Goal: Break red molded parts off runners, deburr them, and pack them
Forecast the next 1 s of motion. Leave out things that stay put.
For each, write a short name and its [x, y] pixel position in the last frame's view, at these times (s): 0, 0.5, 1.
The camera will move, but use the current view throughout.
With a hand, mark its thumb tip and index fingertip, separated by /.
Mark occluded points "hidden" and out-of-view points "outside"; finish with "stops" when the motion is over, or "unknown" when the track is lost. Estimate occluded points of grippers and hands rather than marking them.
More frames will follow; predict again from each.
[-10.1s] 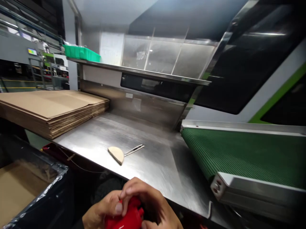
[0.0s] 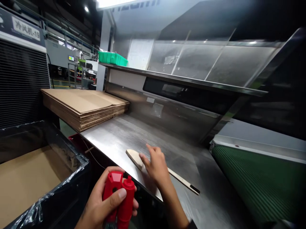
red molded plastic part: [119, 198] [129, 169] [143, 163]
beige half-round pad: [135, 158] [157, 157] [156, 167]
left hand: [124, 185]/[121, 172] [142, 171]/[141, 166] [142, 161]/[145, 156]
right hand: [143, 156]/[144, 150] [159, 159]/[158, 152] [155, 167]/[155, 158]

